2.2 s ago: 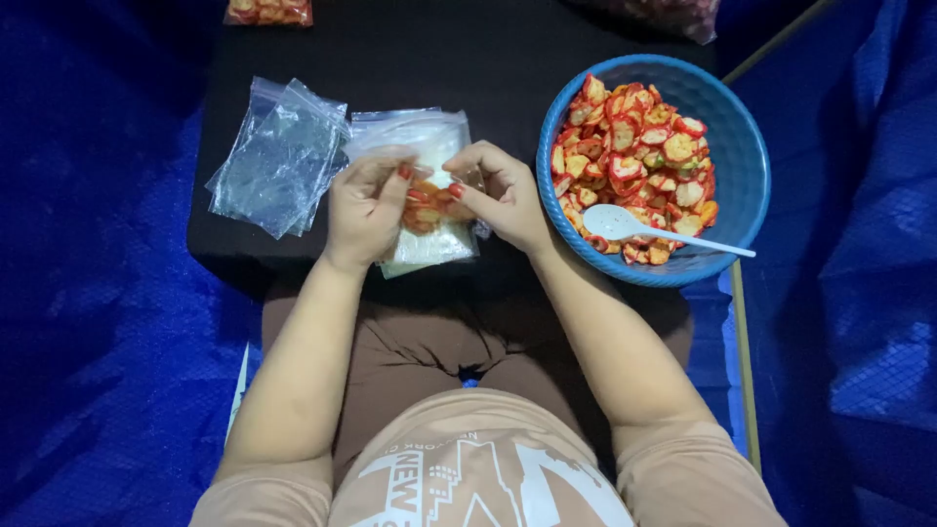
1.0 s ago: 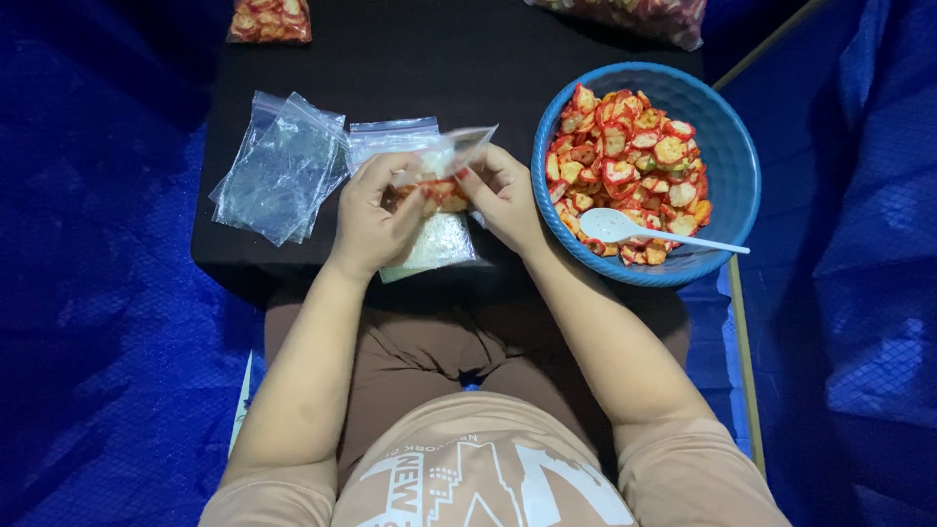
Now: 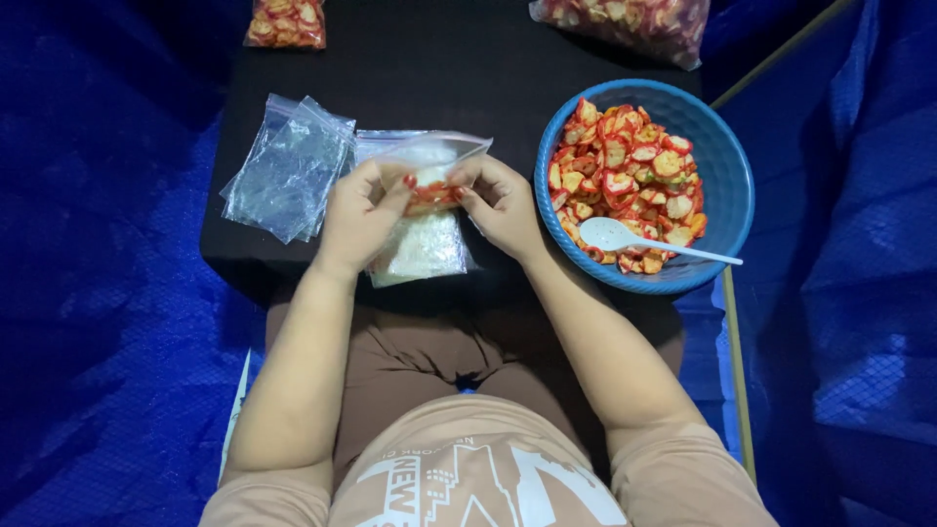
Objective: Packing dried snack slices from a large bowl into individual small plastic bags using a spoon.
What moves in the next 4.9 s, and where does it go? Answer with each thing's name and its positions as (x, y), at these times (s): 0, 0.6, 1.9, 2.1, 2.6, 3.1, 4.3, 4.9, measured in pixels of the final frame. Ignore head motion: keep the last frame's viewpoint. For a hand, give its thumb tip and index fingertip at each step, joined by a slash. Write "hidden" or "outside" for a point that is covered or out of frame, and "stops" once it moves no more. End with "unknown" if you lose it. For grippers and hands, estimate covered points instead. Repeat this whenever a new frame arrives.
small clear zip bag with snack slices: (430, 179) (435, 187) (428, 184) (421, 188) (416, 204) (421, 206) (450, 230) (456, 225)
white plastic spoon: (637, 242) (637, 242) (637, 242) (637, 242) (637, 242) (637, 242) (627, 224) (629, 224)
left hand: (410, 183)/(416, 180) (416, 195)/(415, 180) (420, 216)/(404, 161) (428, 209)/(385, 151) (485, 198)/(357, 140) (477, 227)/(400, 159) (506, 271)/(444, 176) (512, 263)/(454, 171)
right hand: (455, 187)/(451, 178) (449, 199)/(441, 180) (455, 194)/(452, 182) (447, 195)/(446, 190) (446, 225)/(446, 232) (633, 265)/(632, 245) (656, 260)/(649, 252) (671, 258)/(655, 246)

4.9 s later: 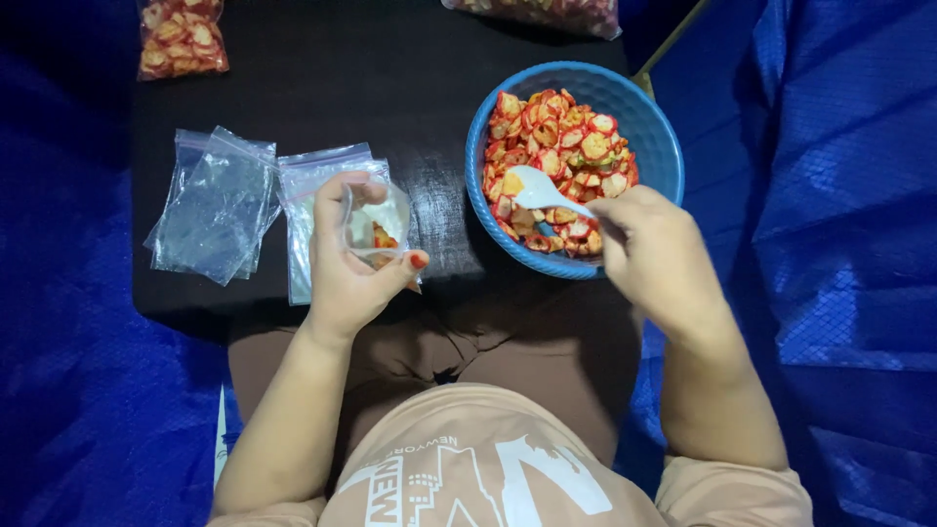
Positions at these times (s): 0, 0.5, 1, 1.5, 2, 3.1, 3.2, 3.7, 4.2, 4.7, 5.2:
small clear zip bag with snack slices: (378, 228) (406, 215) (413, 216) (402, 216) (394, 226) (431, 215) (432, 213) (404, 214) (396, 224) stops
white plastic spoon: (558, 199) (459, 180) (417, 200) (574, 191) (571, 217) (513, 162) (488, 173) (577, 181) (617, 176) (552, 174) (585, 139)
left hand: (441, 258)/(368, 174) (448, 245)/(394, 168) (473, 251)/(427, 175) (444, 246)/(398, 178) (445, 249)/(387, 177) (468, 250)/(429, 175) (473, 245)/(427, 168) (442, 244)/(410, 171) (443, 242)/(396, 173) stops
right hand: (606, 226)/(589, 216) (531, 213)/(508, 177) (440, 220)/(448, 188) (632, 216)/(612, 188) (611, 229)/(595, 220) (587, 194)/(569, 162) (564, 203)/(540, 171) (634, 213)/(628, 187) (669, 201)/(653, 194) (587, 182)/(573, 190) (624, 170)/(607, 148)

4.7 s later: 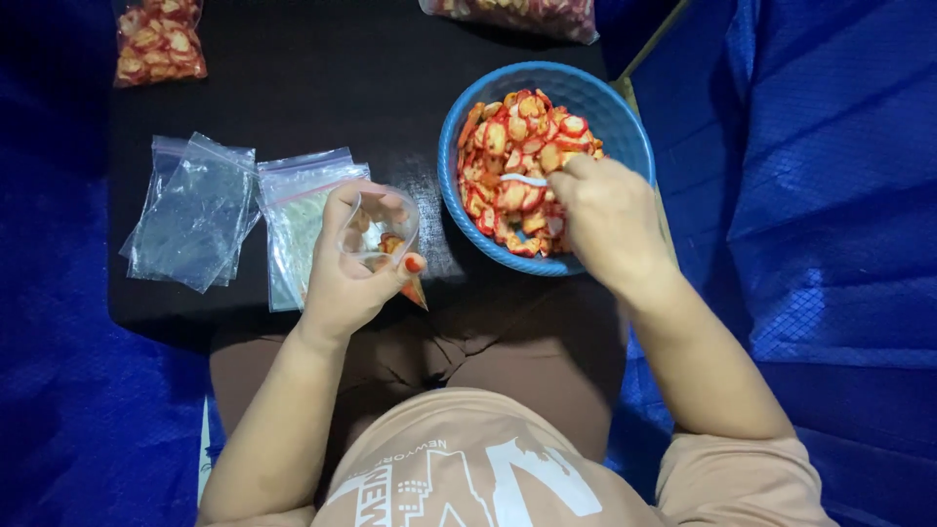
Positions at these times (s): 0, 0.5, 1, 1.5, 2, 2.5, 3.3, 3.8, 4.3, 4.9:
small clear zip bag with snack slices: (382, 236) (378, 238) (376, 240) (378, 239) (389, 235) (408, 228) (405, 220) stops
white plastic spoon: (533, 181) (563, 146) (565, 179) (558, 190) (559, 184) (505, 164) (554, 179) (556, 190) (542, 189) (541, 172)
left hand: (428, 251)/(381, 189) (428, 253)/(381, 189) (424, 255)/(381, 191) (430, 256)/(385, 191) (436, 253)/(389, 187) (456, 249)/(407, 185) (458, 244)/(406, 177) stops
right hand: (569, 188)/(556, 197) (604, 176)/(587, 155) (599, 205)/(590, 194) (595, 205)/(583, 196) (599, 204)/(590, 192) (566, 189)/(541, 177) (598, 191)/(586, 183) (577, 207)/(583, 202) (582, 200)/(568, 196) (590, 196)/(573, 187)

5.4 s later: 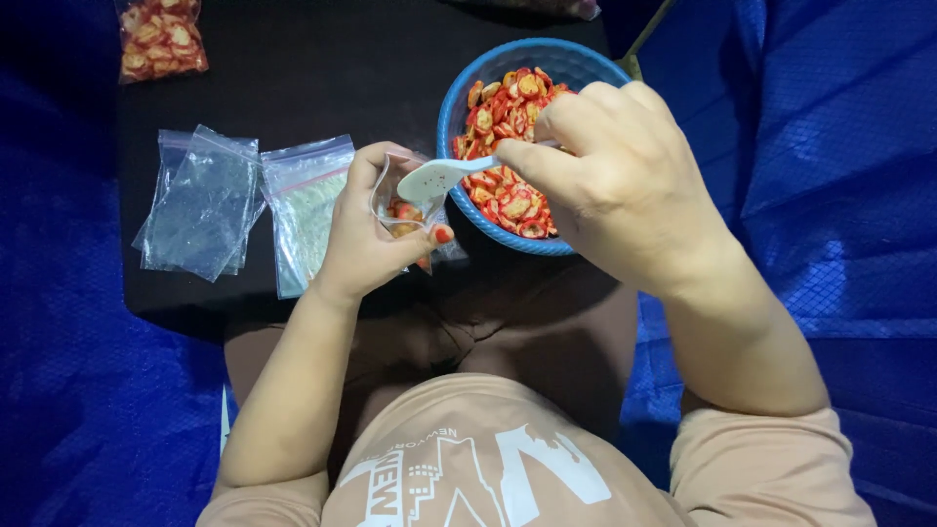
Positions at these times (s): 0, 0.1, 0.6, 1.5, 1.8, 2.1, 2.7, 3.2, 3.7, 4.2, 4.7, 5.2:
small clear zip bag with snack slices: (408, 208) (408, 209) (412, 202) (403, 203) (406, 203) (403, 203) (409, 206) (394, 209) (375, 205) (352, 156) (355, 170) (337, 165)
white plastic spoon: (460, 170) (463, 164) (554, 160) (547, 149) (544, 146) (539, 140) (475, 161) (553, 170) (555, 159) stops
left hand: (444, 235)/(410, 158) (451, 236)/(414, 160) (461, 228)/(412, 159) (452, 228)/(405, 159) (454, 228)/(408, 161) (453, 228)/(406, 161) (460, 232)/(412, 165) (445, 232)/(391, 163) (405, 236)/(310, 164) (362, 212)/(336, 167) (366, 223)/(335, 171) (360, 214)/(329, 167)
right hand: (535, 163)/(504, 143) (539, 151)/(508, 138) (592, 183)/(591, 171) (581, 171)/(572, 163) (573, 169)/(564, 158) (572, 165)/(564, 154) (557, 177)/(520, 170) (577, 184)/(581, 163) (399, 255)/(395, 219) (377, 216)/(361, 150) (380, 215)/(365, 167) (362, 195)/(352, 172)

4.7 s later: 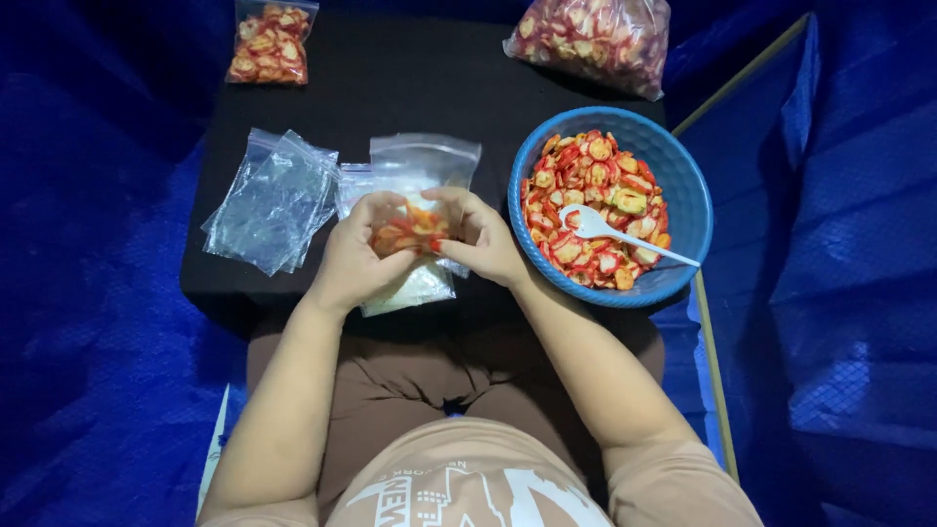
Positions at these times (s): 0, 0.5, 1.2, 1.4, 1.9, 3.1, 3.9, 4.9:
small clear zip bag with snack slices: (419, 205) (406, 198) (415, 224) (414, 205) (416, 209) (418, 220) (411, 238) (416, 221)
left hand: (418, 255)/(400, 202) (415, 246)/(397, 198) (403, 228)/(406, 218) (394, 222)/(402, 208) (392, 217)/(395, 206) (419, 251)/(405, 212) (408, 242)/(406, 207) (409, 243)/(408, 207)
right hand: (432, 251)/(428, 203) (425, 230)/(419, 207) (425, 231)/(423, 214) (430, 231)/(428, 213) (435, 225)/(429, 222) (429, 244)/(423, 226) (423, 250)/(413, 224) (435, 228)/(420, 221)

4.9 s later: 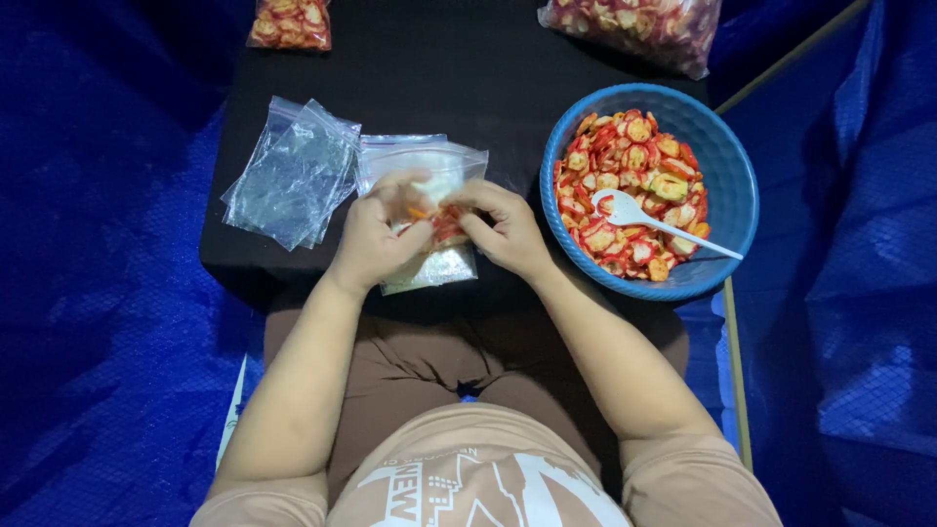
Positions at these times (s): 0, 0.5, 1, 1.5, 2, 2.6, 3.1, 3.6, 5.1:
small clear zip bag with snack slices: (438, 203) (429, 223) (438, 203) (447, 195) (442, 204) (448, 211) (459, 203) (447, 197) (436, 198)
left hand: (430, 226)/(430, 188) (415, 209)/(414, 215) (442, 245)/(435, 205) (446, 248)/(437, 208) (449, 246)/(439, 197) (450, 250)/(440, 208) (451, 253)/(442, 212) (453, 249)/(445, 184) (424, 212)/(421, 171)
right hand: (457, 211)/(441, 204) (442, 231)/(441, 218) (445, 225)/(448, 203) (472, 196)/(463, 211) (456, 220)/(452, 212) (464, 215)/(457, 211) (468, 205)/(458, 196) (477, 196)/(464, 187) (474, 195)/(457, 190)

